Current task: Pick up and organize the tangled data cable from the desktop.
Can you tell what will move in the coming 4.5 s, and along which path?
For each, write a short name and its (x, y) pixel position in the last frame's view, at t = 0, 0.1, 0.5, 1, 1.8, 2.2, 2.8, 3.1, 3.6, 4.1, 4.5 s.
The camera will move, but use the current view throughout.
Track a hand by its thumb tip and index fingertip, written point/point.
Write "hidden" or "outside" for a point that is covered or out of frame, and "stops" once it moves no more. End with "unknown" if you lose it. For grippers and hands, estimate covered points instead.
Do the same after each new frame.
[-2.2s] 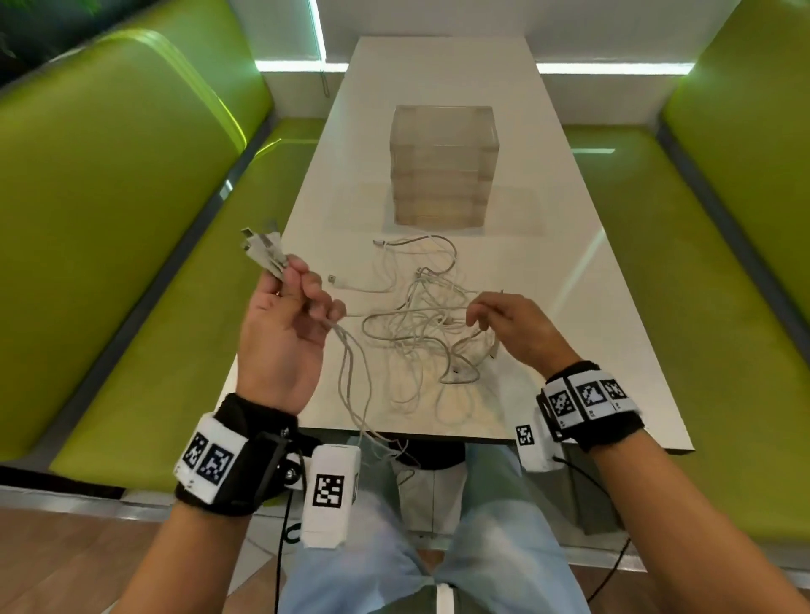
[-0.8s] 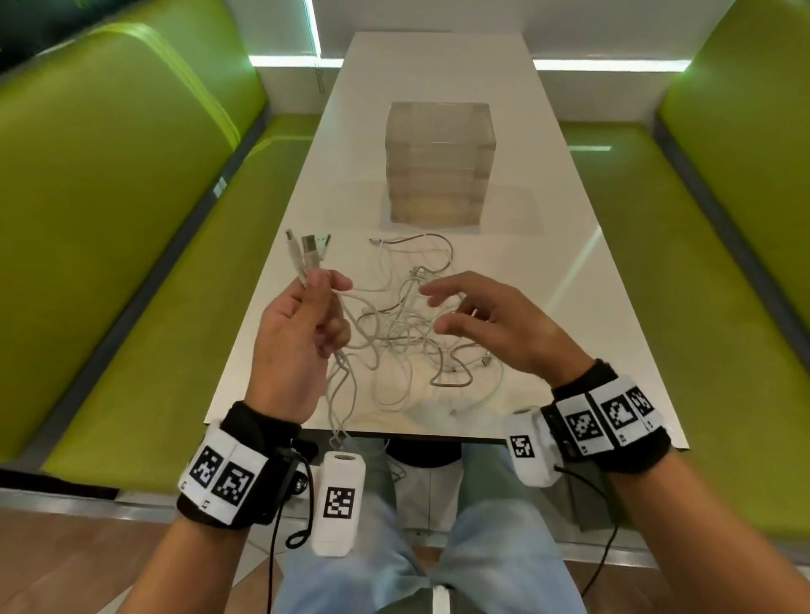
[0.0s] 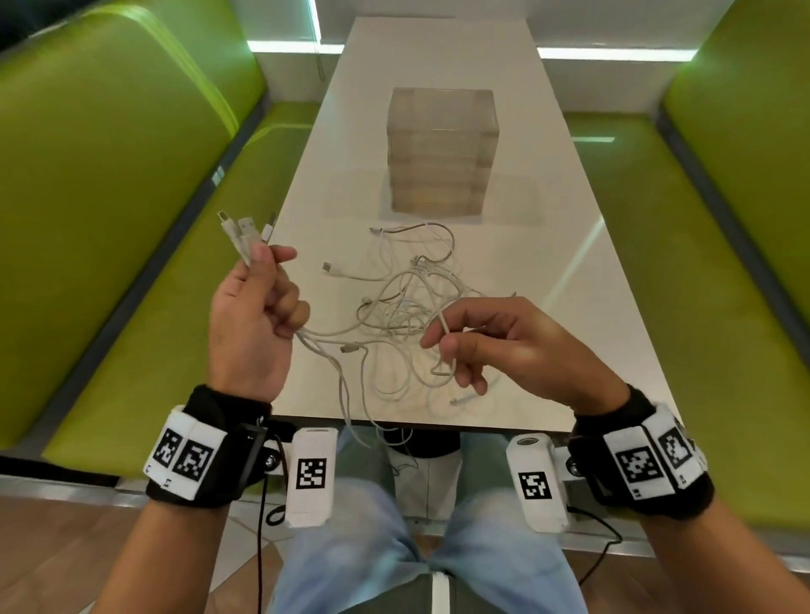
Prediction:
bunch of white data cables: (272, 291) (263, 293) (237, 293) (322, 301) (383, 301) (383, 358) (343, 347) (377, 366) (377, 333) (373, 338) (376, 346)
left hand: (259, 247)/(290, 259) (249, 246)/(281, 258) (214, 244)/(245, 258) (315, 270)/(332, 286) (379, 270)/(396, 291) (374, 257)/(374, 309) (304, 228)/(314, 285) (371, 248)/(349, 306) (345, 258)/(362, 266) (361, 297)/(381, 311) (367, 321)/(386, 331)
right hand: (444, 342)/(427, 345) (454, 329)/(437, 336) (447, 353)/(439, 373) (426, 446)/(424, 419) (390, 376)/(377, 403) (385, 389)/(392, 420) (380, 455)/(383, 455) (369, 407)/(364, 352) (397, 363)/(403, 390) (384, 376)/(390, 404) (386, 385)/(379, 402)

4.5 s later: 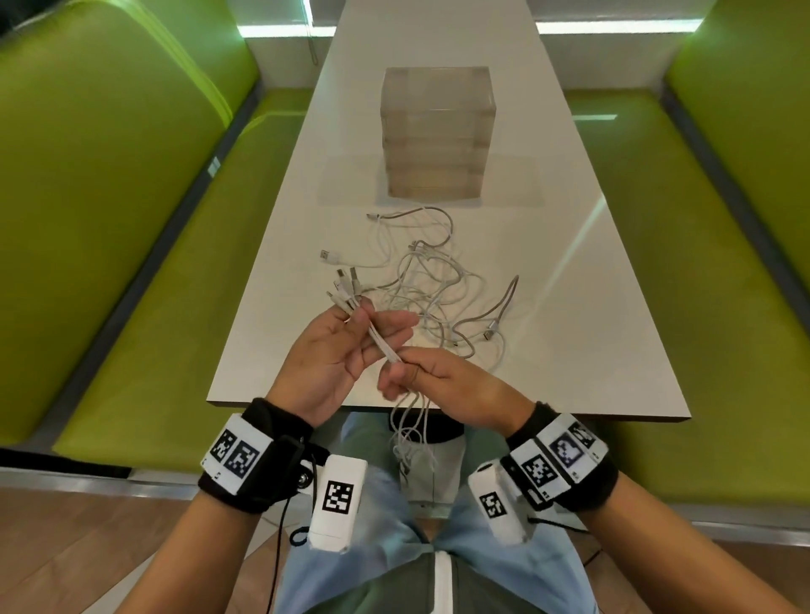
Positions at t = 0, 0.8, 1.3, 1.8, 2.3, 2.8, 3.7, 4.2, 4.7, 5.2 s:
bunch of white data cables: (373, 332) (392, 325) (403, 308) (326, 296) (359, 299) (355, 287) (349, 285) (294, 273) (384, 283) (337, 272)
white data cable: (433, 291) (459, 290) (435, 344) (394, 283) (391, 292) (395, 277) (362, 242) (320, 222) (398, 229) (368, 240)
left hand: (363, 306)/(383, 316) (392, 299)/(403, 302) (401, 286)/(418, 282) (301, 243)/(324, 260) (362, 265)/(382, 268) (380, 268)/(382, 256) (373, 259)/(379, 265) (300, 239)/(311, 248) (422, 260)/(402, 299) (350, 254)/(355, 261)
right hand: (385, 370)/(378, 387) (481, 314)/(481, 307) (411, 317)/(423, 311) (446, 269)/(439, 286) (400, 282)/(415, 289) (391, 251)/(390, 262) (376, 276)/(368, 278) (383, 245)/(386, 244) (406, 278)/(415, 285) (435, 289)/(436, 285)

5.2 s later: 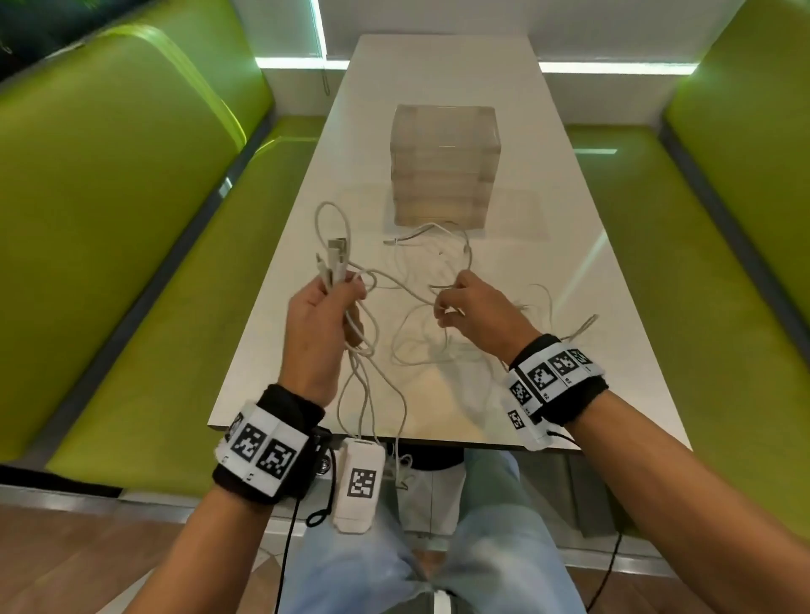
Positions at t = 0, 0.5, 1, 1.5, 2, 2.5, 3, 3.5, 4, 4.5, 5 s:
bunch of white data cables: (344, 304) (367, 314) (349, 308) (343, 323) (383, 345) (349, 344) (341, 339) (359, 338) (368, 341) (375, 344) (406, 341)
white data cable: (377, 279) (399, 308) (377, 283) (376, 285) (415, 338) (400, 452) (403, 450) hidden hidden hidden hidden
white data cable: hidden hidden hidden hidden hidden (490, 336) (490, 336) (490, 336) (490, 336) (489, 316) (440, 365)
left hand: (358, 287)/(363, 295) (386, 294)/(384, 314) (358, 284)/(362, 302) (354, 302)/(357, 326) (390, 338)/(406, 340) (371, 342)/(373, 289) (333, 296)/(349, 306) (350, 291)/(361, 308) (368, 305)/(378, 323) (377, 308)/(385, 324) (409, 307)/(429, 309)
right hand: (439, 319)/(440, 315) (422, 295)/(407, 295) (431, 296)/(429, 295) (426, 312)/(416, 276) (417, 337)/(413, 335) (439, 440)/(438, 439) (452, 498)/(400, 450) (444, 377)/(429, 363) (528, 339)/(513, 334) (527, 296)/(517, 293) (424, 342)/(428, 339)

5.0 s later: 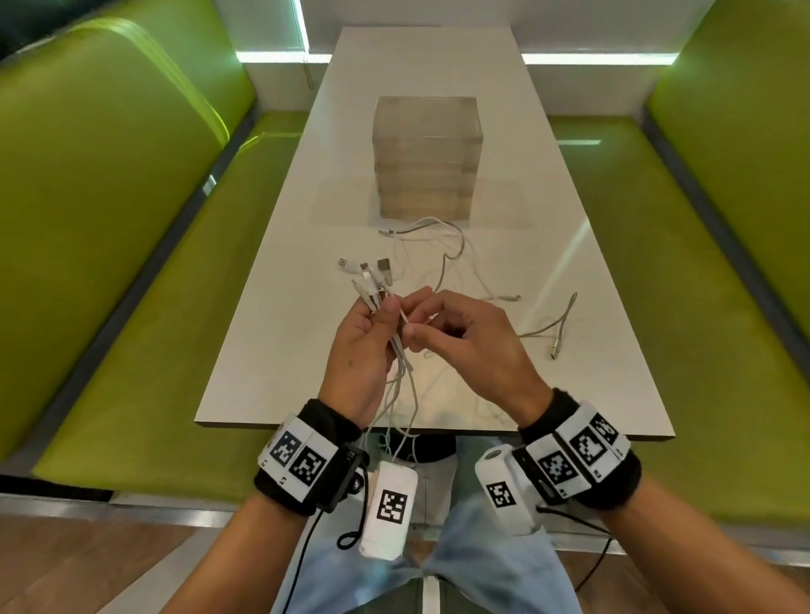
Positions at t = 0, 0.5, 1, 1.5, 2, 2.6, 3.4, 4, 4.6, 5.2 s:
bunch of white data cables: (390, 329) (270, 313) (385, 316) (304, 320) (386, 308) (298, 321) (273, 305) (390, 346) (333, 335) (364, 335)
white data cable: (411, 342) (382, 319) (408, 337) (374, 288) (399, 322) (369, 268) (341, 288) (406, 375) (388, 493) hidden
left hand: (391, 296)/(412, 298) (240, 260)/(254, 276) (416, 325)/(416, 303) (319, 282)/(304, 301) (411, 291)/(412, 304) (301, 277)/(284, 308) (272, 263)/(268, 280) (415, 350)/(413, 355) (328, 284)/(340, 311) (348, 274)/(362, 299)
right hand: (407, 330)/(411, 327) (466, 323)/(462, 341) (405, 306)/(427, 336) (445, 305)/(451, 312) (410, 295)/(400, 294) (457, 295)/(449, 282) (458, 302)/(457, 305) (417, 355)/(406, 351) (433, 459)/(399, 428) (373, 380)/(378, 406)

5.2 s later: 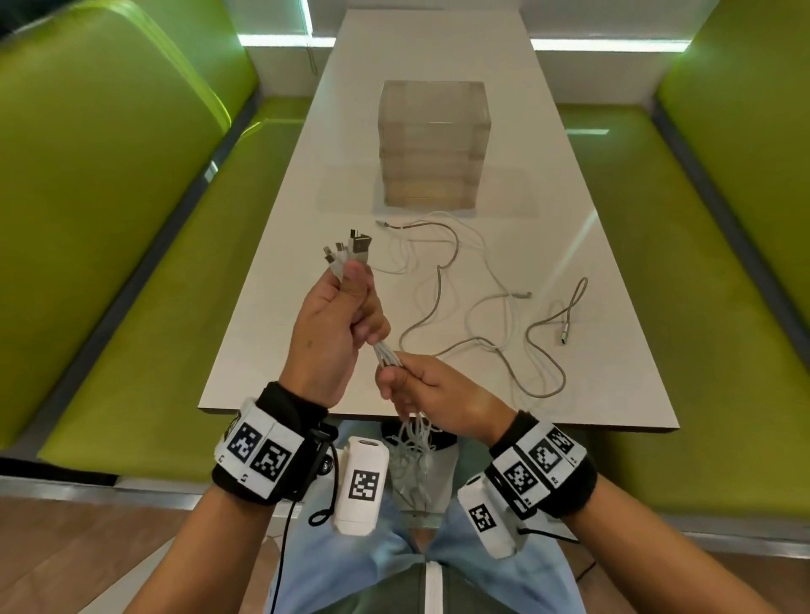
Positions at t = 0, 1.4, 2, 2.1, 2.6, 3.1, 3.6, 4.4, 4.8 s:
bunch of white data cables: (370, 323) (434, 334) (426, 334) (421, 332) (297, 310) (394, 316) (277, 315) (299, 312) (348, 305)
grey braided data cable: (449, 342) (489, 344) (475, 362) (471, 362) (420, 331) (440, 349) (404, 291) (386, 271) (391, 253)
left hand: (354, 260)/(369, 286) (435, 307)/(453, 313) (433, 302)/(447, 287) (425, 301)/(440, 288) (281, 268)/(289, 259) (422, 309)/(426, 306) (277, 275)/(264, 292) (315, 280)/(308, 292) (375, 294)/(373, 302)
right hand: (378, 368)/(383, 394) (513, 299)/(509, 300) (428, 283)/(455, 307) (421, 284)/(430, 320) (481, 347)/(490, 366) (417, 275)/(420, 300) (466, 290)/(458, 308) (442, 302)/(453, 312) (422, 304)/(416, 318)

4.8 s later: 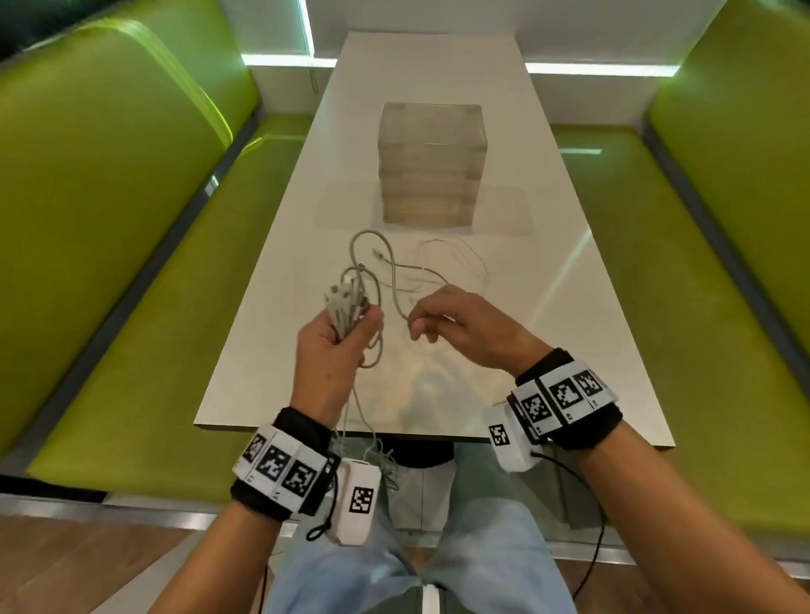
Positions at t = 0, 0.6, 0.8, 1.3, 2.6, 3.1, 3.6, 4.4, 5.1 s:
bunch of white data cables: (347, 323) (267, 323) (328, 323) (357, 324) (394, 381) (355, 366) (339, 349) (320, 337) (326, 336)
grey braided data cable: (390, 272) (351, 300) (371, 297) (381, 273) (426, 364) (407, 398) (398, 400) (414, 386) (410, 403)
left hand: (374, 312)/(372, 319) (274, 286)/(272, 300) (349, 305)/(351, 312) (379, 311)/(385, 309) (417, 396)/(391, 407) (372, 322)/(368, 348) (342, 299)/(348, 325) (311, 274)/(324, 297) (321, 274)/(334, 300)
right hand: (420, 322)/(414, 336) (442, 316)/(439, 329) (418, 311)/(420, 325) (405, 320)/(403, 328) (434, 378)/(398, 329) (424, 397)/(412, 371) (428, 432)/(435, 402) (453, 405)/(440, 369) (452, 423)/(436, 392)

